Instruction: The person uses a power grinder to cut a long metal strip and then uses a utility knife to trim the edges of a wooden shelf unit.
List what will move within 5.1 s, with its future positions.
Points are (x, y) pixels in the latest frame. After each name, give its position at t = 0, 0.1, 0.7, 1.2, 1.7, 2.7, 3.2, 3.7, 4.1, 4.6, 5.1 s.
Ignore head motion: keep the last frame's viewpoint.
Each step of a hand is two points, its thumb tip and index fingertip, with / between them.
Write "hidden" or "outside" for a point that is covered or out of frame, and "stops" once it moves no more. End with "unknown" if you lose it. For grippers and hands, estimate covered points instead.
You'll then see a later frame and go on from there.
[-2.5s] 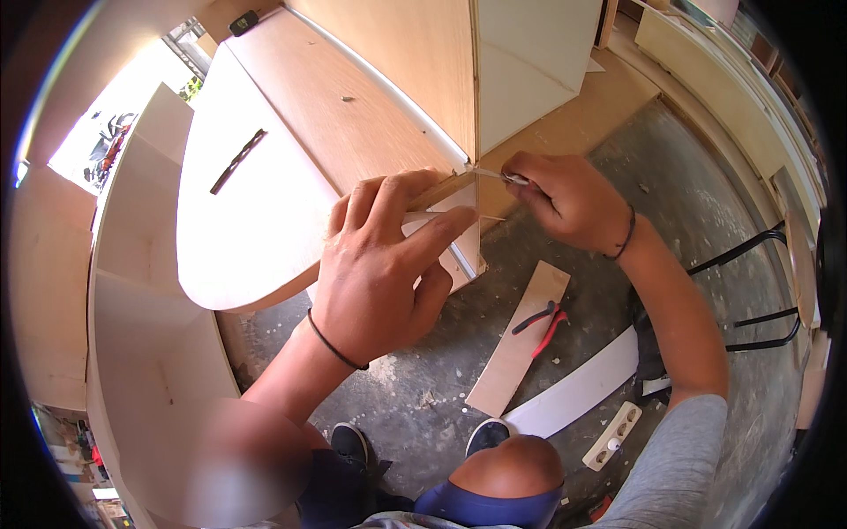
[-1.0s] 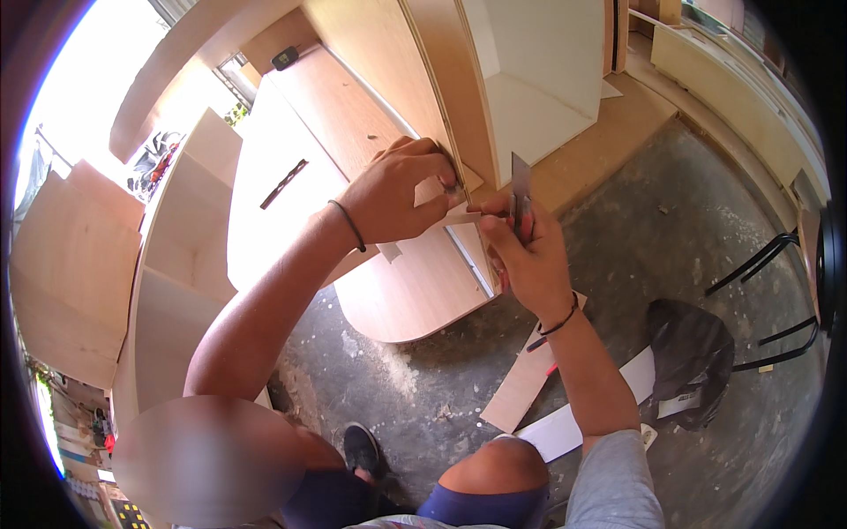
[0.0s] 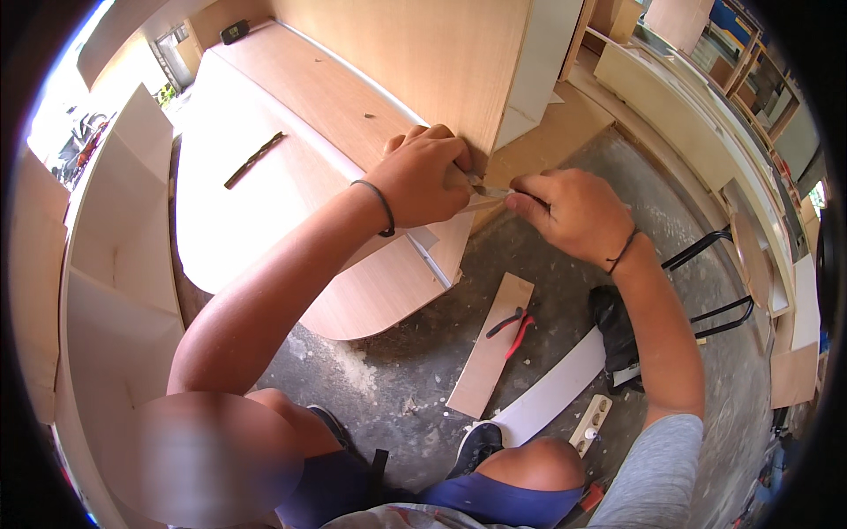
long aluminium channel strip: (368, 81) (369, 97) (368, 82) (374, 80) (375, 82) (379, 81) (378, 80) (379, 80) (385, 77) (385, 78) (376, 78)
right hand: (514, 198)/(530, 203) (512, 197)/(530, 202) (508, 196)/(526, 201) (505, 198)/(510, 203) (504, 196)/(509, 203) (500, 189)/(503, 211) (502, 186)/(501, 211) (500, 185)/(500, 215) (512, 193)/(525, 209) (503, 198)/(522, 205) (513, 200)/(532, 204)

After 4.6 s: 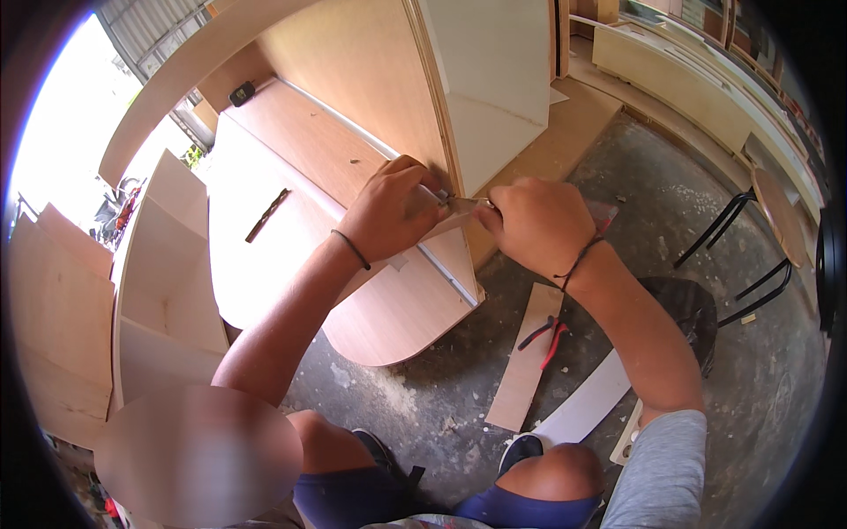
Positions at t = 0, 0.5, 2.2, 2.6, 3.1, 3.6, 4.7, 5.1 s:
utility knife with red handle: (484, 202) (485, 207) (486, 208) (482, 208) (488, 203) (506, 211) (567, 252) (555, 259)
long aluminium channel strip: (352, 128) (346, 130) (342, 132) (343, 133) (347, 132) (328, 121) (283, 76) (302, 76)
wood-grain edge banding strip: (453, 222) (442, 226) (435, 228) (434, 225) (436, 224) (427, 230) stops
left hand: (438, 213)/(429, 192) (443, 212)/(438, 194) (443, 208)/(444, 191) (445, 206)/(446, 191) (448, 208)/(448, 189) (431, 172)/(432, 161) (333, 121)/(340, 116) (370, 100)/(371, 83)
right hand: (484, 213)/(507, 216) (490, 213)/(513, 212) (491, 217)/(508, 217) (492, 221)/(503, 220) (498, 212)/(510, 211) (506, 221)/(522, 215) (543, 264)/(558, 261) (533, 274)/(545, 269)

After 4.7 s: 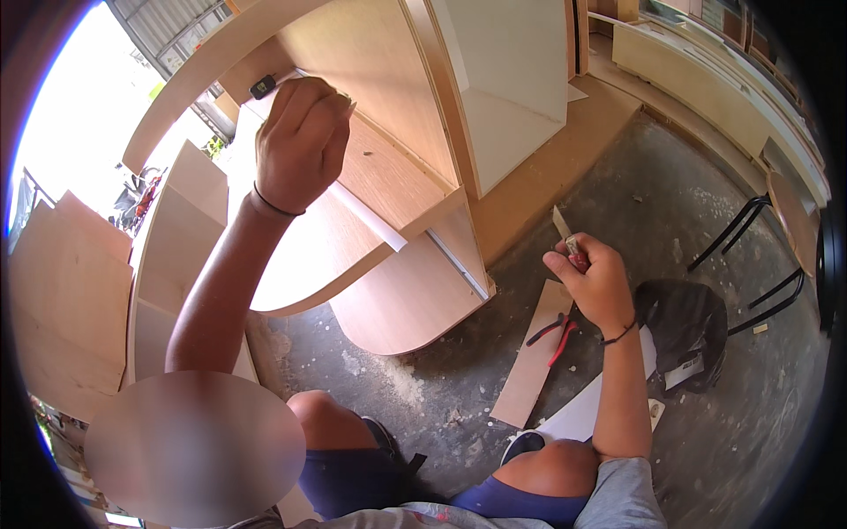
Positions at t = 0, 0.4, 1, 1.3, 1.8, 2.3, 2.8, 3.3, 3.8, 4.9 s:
utility knife with red handle: (573, 247) (562, 254) (571, 261) (574, 259) (568, 268) (535, 195) (502, 185) (499, 180) (499, 180) (483, 182)
long aluminium channel strip: (294, 74) (313, 73) (329, 111) (315, 129) (349, 165) stops
left hand: (341, 116)/(346, 111) (377, 96)/(376, 80) (422, 192)/(446, 171) (371, 203)/(397, 181) (450, 233)/(441, 187) (469, 243)/(476, 212) (444, 258)/(455, 223) (440, 263)/(462, 226) (433, 270)/(460, 232) (427, 263)/(457, 229)
right hand: (548, 258)/(564, 257) (538, 269)/(551, 265) (550, 273)/(561, 269) (552, 264)/(560, 263) (554, 277)/(556, 277) (532, 203)/(540, 189) (507, 190)/(505, 178) (504, 182)/(500, 170) (504, 183)/(498, 171) (496, 186)/(495, 181)

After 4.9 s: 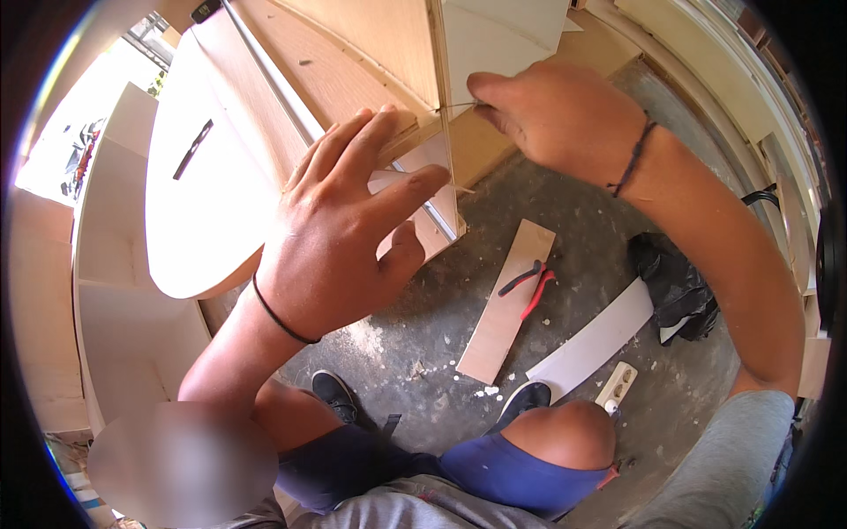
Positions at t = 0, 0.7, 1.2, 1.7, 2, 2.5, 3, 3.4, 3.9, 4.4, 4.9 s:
utility knife with red handle: (476, 103) (484, 130) (487, 125) (475, 121) (466, 112) (474, 119) (485, 112) (498, 107) (502, 109) (503, 108) (486, 104)
left hand: (390, 219)/(438, 171) (380, 220)/(435, 172) (371, 222)/(432, 174) (369, 229)/(432, 183) (374, 228)/(426, 175) (358, 223)/(427, 176) (357, 222)/(427, 170) unknown
right hand: (497, 111)/(493, 104) (516, 127)/(505, 110) (504, 120)/(509, 109) (493, 100)/(497, 91) (478, 116)/(481, 101) (485, 113)/(494, 105) (483, 128)/(492, 115) (491, 121)/(506, 102) (507, 116)/(505, 100) (508, 113)/(509, 101) (499, 122)/(512, 118)

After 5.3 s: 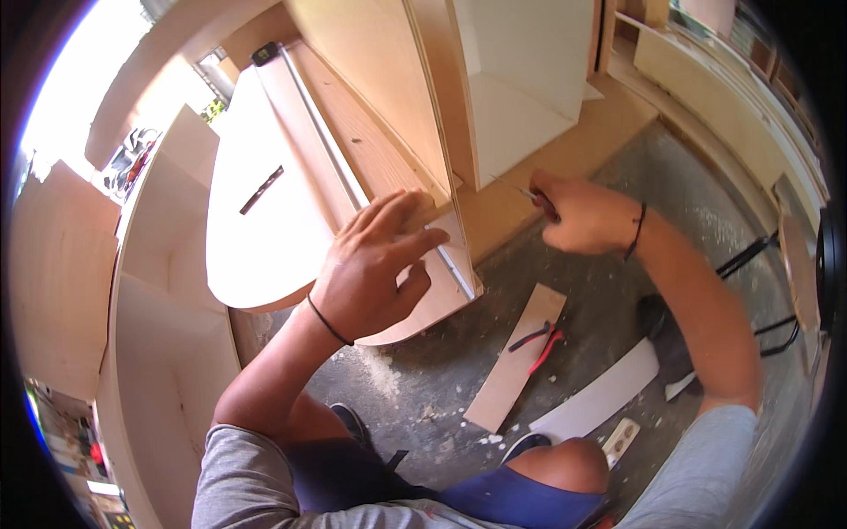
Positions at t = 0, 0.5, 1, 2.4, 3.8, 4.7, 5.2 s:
utility knife with red handle: (540, 201) (548, 194) (559, 198) (507, 190) (518, 179) (517, 189) (511, 178)
left hand: (406, 260)/(438, 233) (454, 245)/(445, 221) (445, 204)/(459, 223) (430, 201)/(451, 234) (431, 198)/(453, 225) (423, 200)/(447, 225) (419, 202)/(445, 225)
right hand: (551, 225)/(548, 208) (560, 219)/(549, 205) (557, 210)/(552, 198) (508, 209)/(528, 215) (516, 190)/(524, 182) (528, 193)/(525, 181) (514, 180)/(504, 165)

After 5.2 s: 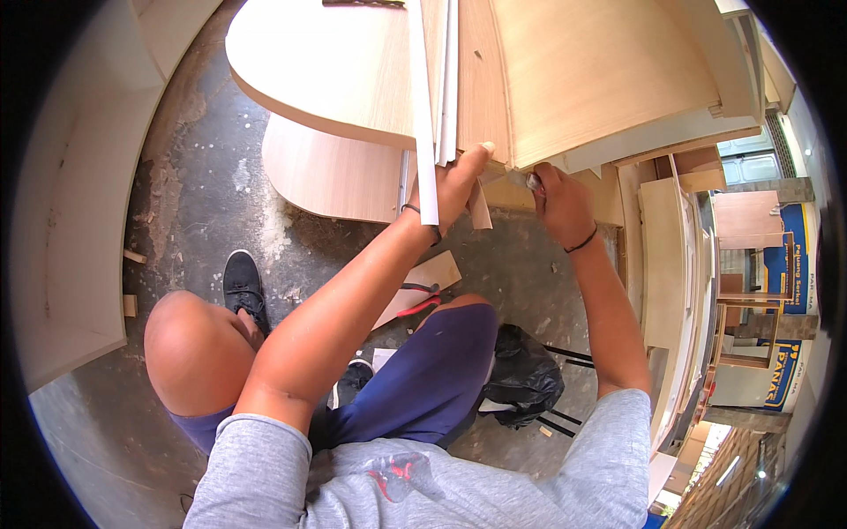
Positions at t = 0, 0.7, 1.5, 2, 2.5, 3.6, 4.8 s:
utility knife with red handle: (533, 183) (533, 191) (547, 193) (550, 191) (541, 189) (543, 187) (537, 189)
right hand: (534, 185)/(538, 172) (534, 194)/(541, 186) (538, 198)/(544, 189) (544, 191)/(549, 186) (536, 199)/(541, 199) (536, 194)/(541, 194) (524, 193)/(531, 191)

